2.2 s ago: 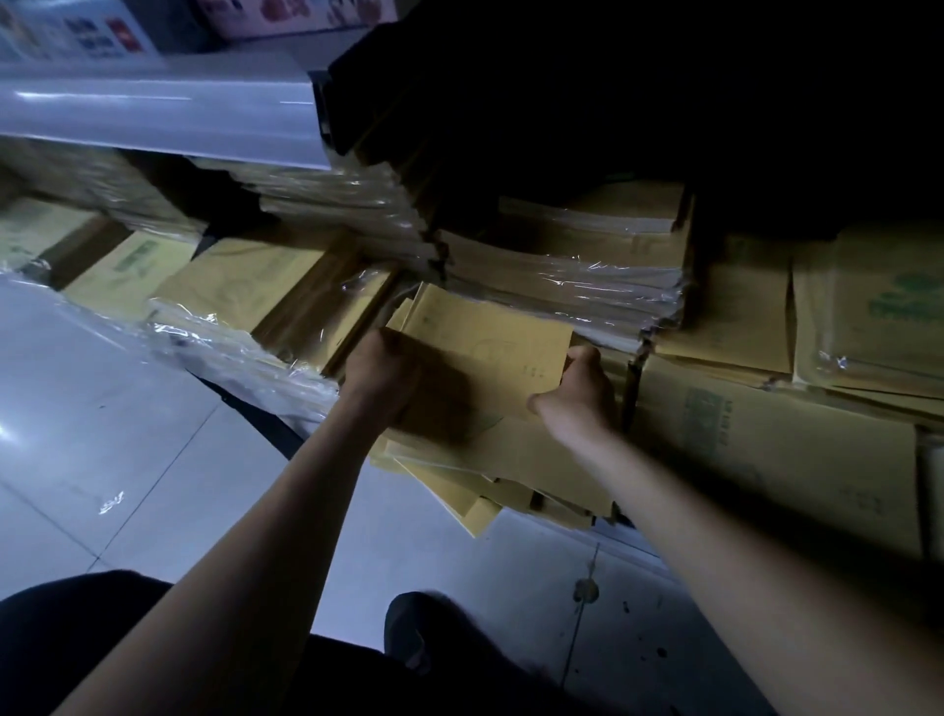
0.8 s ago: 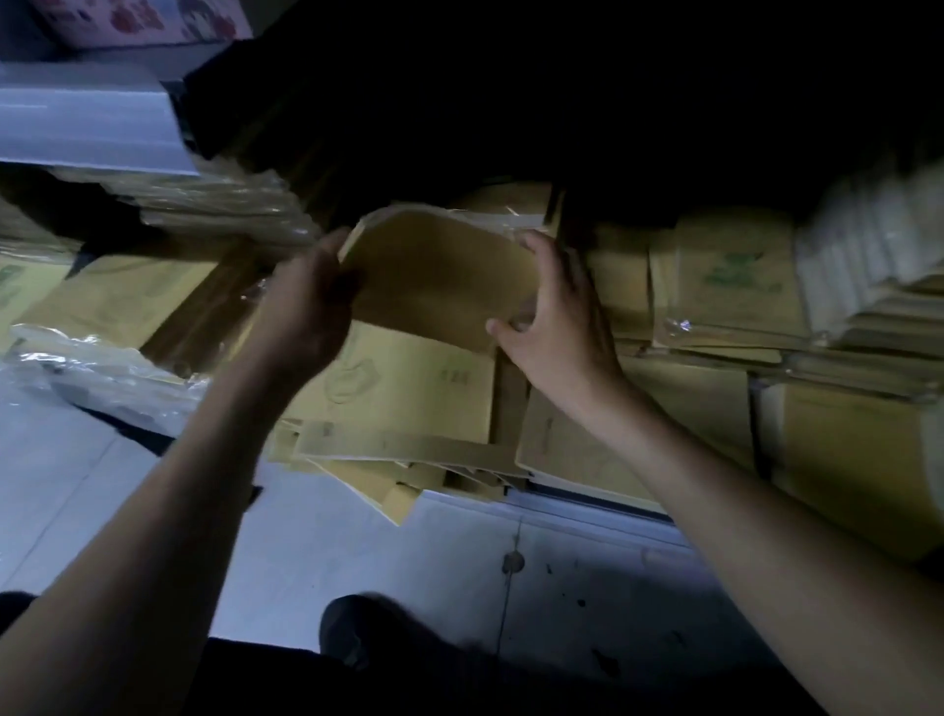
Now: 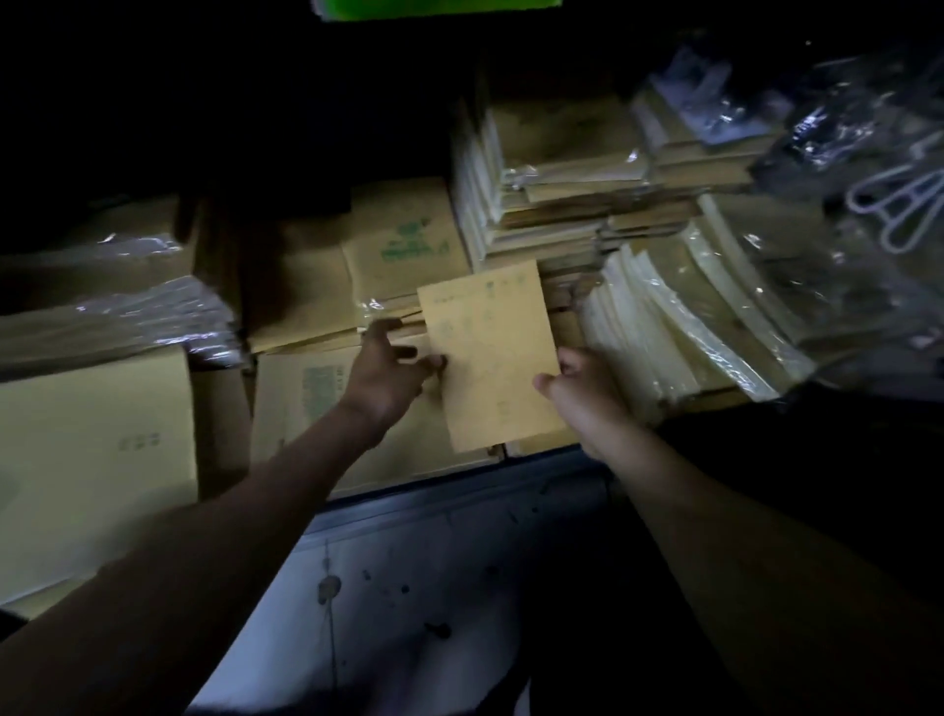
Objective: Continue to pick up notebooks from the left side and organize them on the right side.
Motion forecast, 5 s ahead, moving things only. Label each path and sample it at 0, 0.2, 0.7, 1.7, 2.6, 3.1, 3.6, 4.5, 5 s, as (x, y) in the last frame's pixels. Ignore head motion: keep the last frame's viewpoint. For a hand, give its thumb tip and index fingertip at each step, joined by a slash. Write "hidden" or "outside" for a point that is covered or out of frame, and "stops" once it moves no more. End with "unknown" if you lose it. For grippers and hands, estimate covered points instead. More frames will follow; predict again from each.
small tan notebook bunch: (493, 354) (538, 387) (535, 379) hidden (521, 377) stops
large tan notebook with green label: (81, 465) (81, 465) (81, 465) (4, 472) (177, 453) (339, 417) (344, 419) (360, 448) hidden
large tan notebook bunch: hidden hidden hidden hidden outside (105, 477) (91, 466) (82, 414) (372, 413)
left hand: (440, 361)/(407, 323) (489, 410)/(499, 371) (504, 417)/(509, 407) outside (67, 458)/(71, 427) (121, 427)/(66, 419) outside outside (279, 404)/(281, 411)
right hand: (534, 375)/(527, 362) (582, 409)/(587, 392) (573, 409)/(567, 394) (136, 443)/(159, 402) (324, 425)/(316, 408) (329, 476)/(302, 402) (318, 506)/(296, 424) (240, 395)/(227, 374) (462, 392)/(464, 373)

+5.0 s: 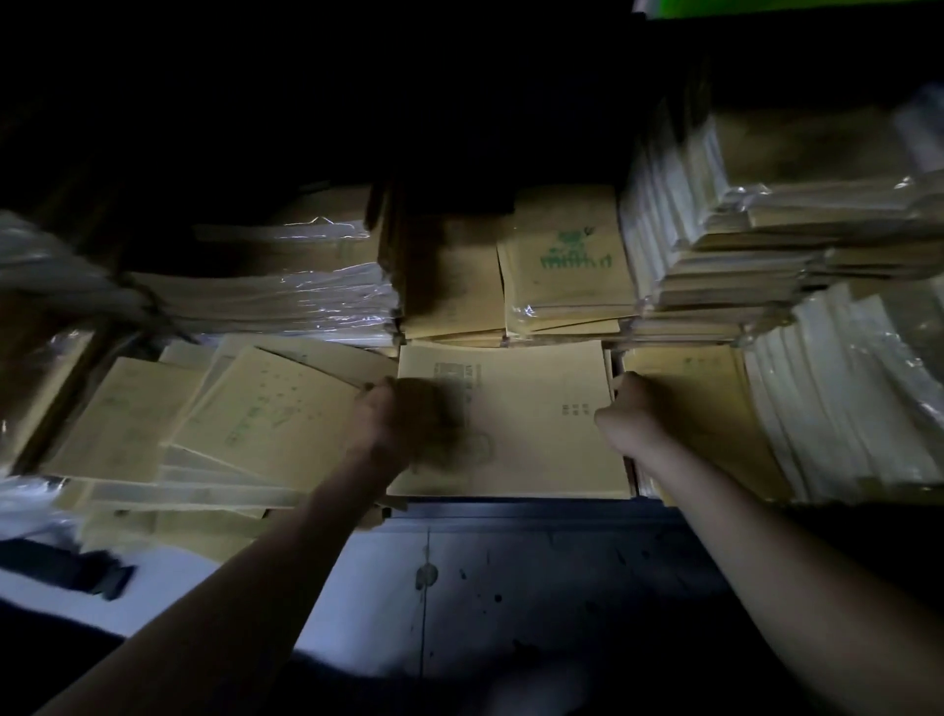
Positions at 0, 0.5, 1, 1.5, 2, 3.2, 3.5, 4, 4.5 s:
small tan notebook bunch: (273, 416) (273, 416) (286, 421) (273, 420) (200, 387) (698, 412) (690, 410) (671, 413) (671, 413)
left hand: (428, 395)/(429, 402) (433, 387)/(431, 387) (206, 426)/(201, 421) (196, 421)/(183, 399) (130, 413)/(126, 377) (651, 443)/(665, 414) (668, 440)/(661, 431) (468, 338)/(472, 321) (192, 416)/(179, 429)
right hand: (603, 415)/(606, 395) (552, 391)/(580, 348) (326, 446)/(312, 418) (293, 455)/(364, 388) (292, 385)/(294, 378) (748, 441)/(776, 378) (725, 453)/(726, 426) (553, 328)/(546, 322) (307, 458)/(298, 414)

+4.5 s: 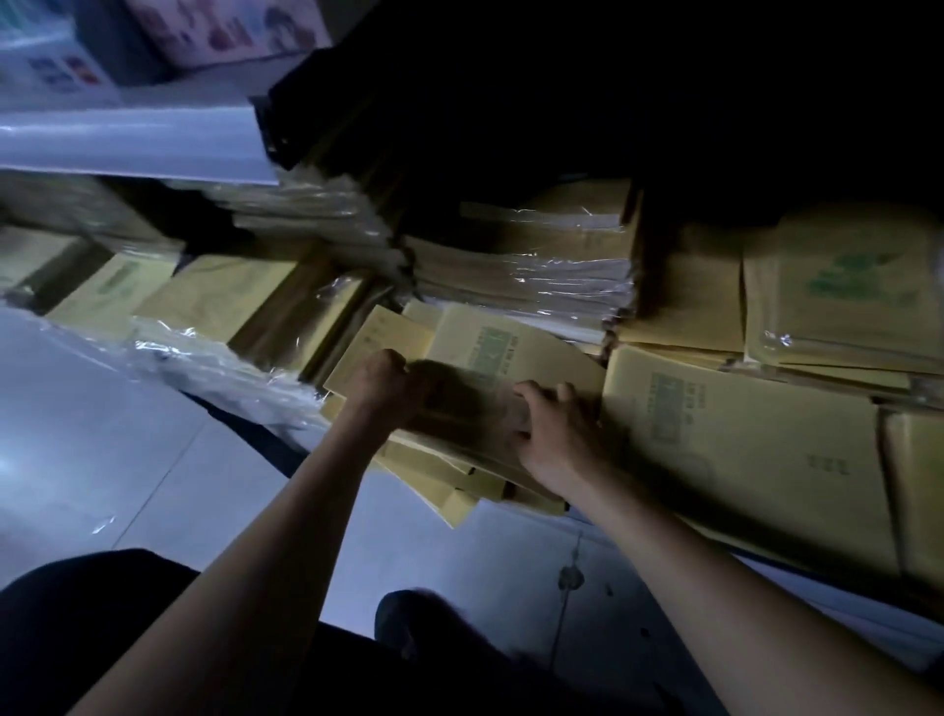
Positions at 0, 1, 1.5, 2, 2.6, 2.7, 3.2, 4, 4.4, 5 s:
large tan notebook bunch with green print: (494, 391) (515, 366) (532, 368) (445, 333) (492, 345) (562, 419) (735, 457) stops
small tan notebook bunch: hidden (444, 403) (444, 403) (444, 403) (444, 403) (444, 403) (444, 403) (446, 379) (433, 374) (460, 375)
left hand: (429, 368)/(414, 376) (450, 320)/(476, 335) (469, 305)/(475, 330) (338, 324)/(354, 291) (403, 340)/(409, 296) (477, 391)/(480, 355) (661, 441)/(627, 392) (410, 380)/(378, 366) (397, 370)/(361, 341) (413, 364)/(418, 350)
right hand: (513, 432)/(510, 389) (467, 456)/(507, 376) (510, 427)/(520, 446) (527, 338)/(571, 311) (594, 372)/(593, 347) (663, 442)/(653, 423) (827, 491)/(849, 434) (464, 439)/(475, 383) (457, 424)/(462, 364) (505, 393)/(566, 357)

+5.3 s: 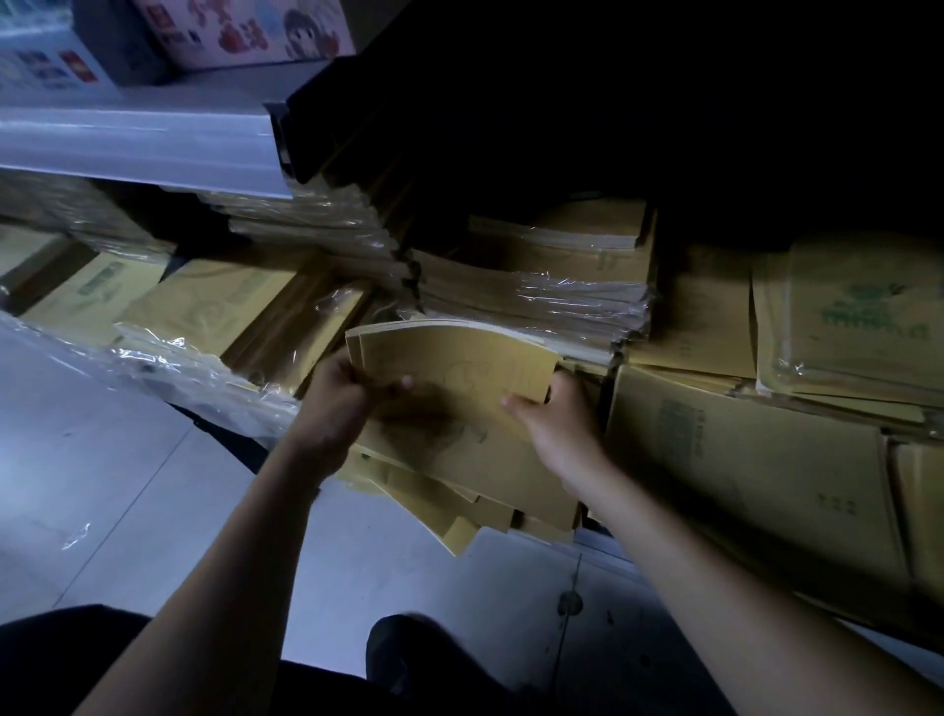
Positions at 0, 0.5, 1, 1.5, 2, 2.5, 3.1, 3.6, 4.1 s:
small tan notebook bunch: (450, 376) (544, 350) (908, 553) outside (943, 530) stops
large tan notebook bunch with green print: (479, 465) (479, 465) (479, 465) (479, 465) (479, 465) (488, 410) (462, 361) (445, 356) (703, 484)
left hand: (406, 382)/(407, 352) (521, 330)/(510, 260) (896, 612)/(904, 566) outside/(932, 543) (690, 381)/(685, 368) (398, 395)/(388, 403) (357, 354)/(356, 333) (357, 382)/(363, 361) (604, 456)/(620, 436)
right hand: (500, 391)/(521, 368) (583, 361)/(595, 337) outside outside (801, 427)/(770, 401) (474, 503)/(480, 424) (537, 383)/(571, 380) (536, 402)/(553, 396) (797, 531)/(793, 503)

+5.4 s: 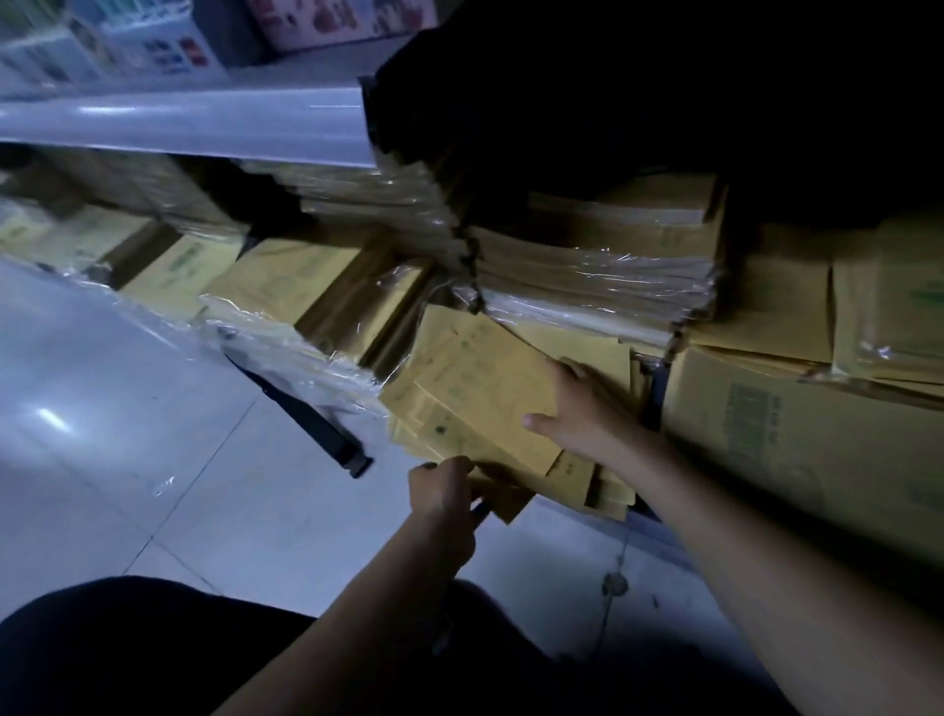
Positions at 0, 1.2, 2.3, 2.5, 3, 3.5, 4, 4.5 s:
small tan notebook bunch: (484, 391) (506, 359) (522, 379) (525, 319) (678, 327) outside outside outside
left hand: (473, 467)/(468, 464) (498, 393)/(476, 353) (457, 399)/(448, 359) (458, 348)/(448, 309) (625, 294)/(648, 273) outside outside (555, 330)/(549, 324)
right hand: (522, 410)/(547, 352) (548, 373)/(548, 347) (584, 381)/(606, 358) (592, 331)/(605, 325) (714, 342)/(768, 257) outside outside (648, 374)/(642, 355)

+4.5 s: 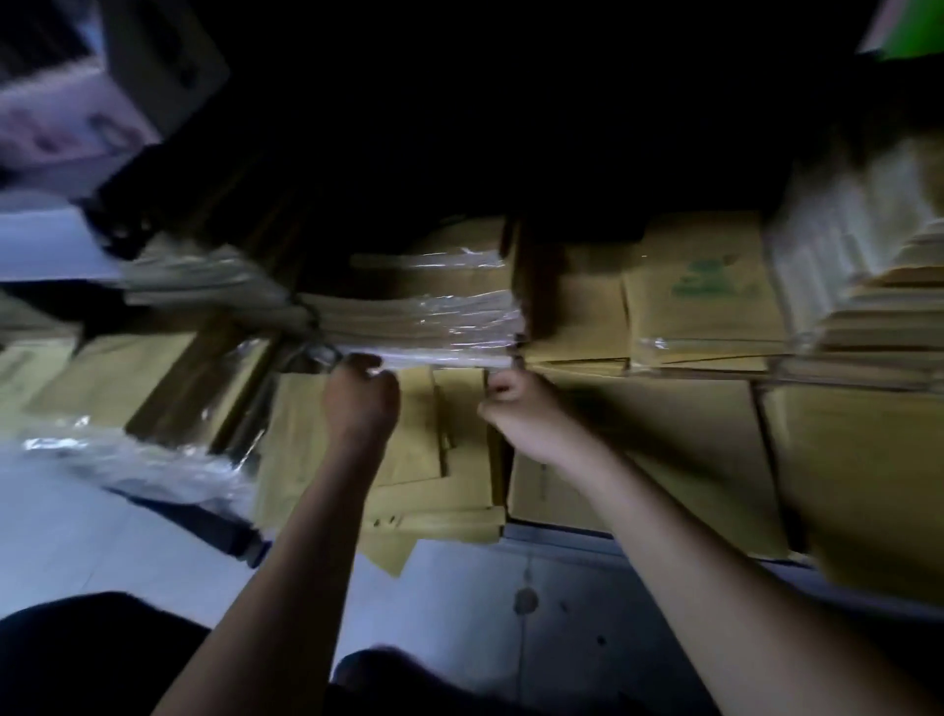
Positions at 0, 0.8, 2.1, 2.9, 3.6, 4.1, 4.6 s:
small tan notebook bunch: (398, 431) (371, 397) (888, 497) (817, 468) stops
large yellow notebook bunch with green label: (428, 490) (428, 490) (428, 490) (428, 490) (398, 440) (388, 442) (410, 443)
left hand: (390, 379)/(391, 373) (317, 426)/(317, 390) (836, 482)/(833, 452) (493, 389)/(503, 381) (287, 467)/(290, 456) (307, 462)/(290, 449) (309, 445)/(303, 427)
right hand: (474, 404)/(471, 386) (437, 413)/(439, 396) outside (578, 405)/(567, 395) (463, 435)/(475, 414) (470, 440)/(469, 398) (481, 459)/(499, 423)

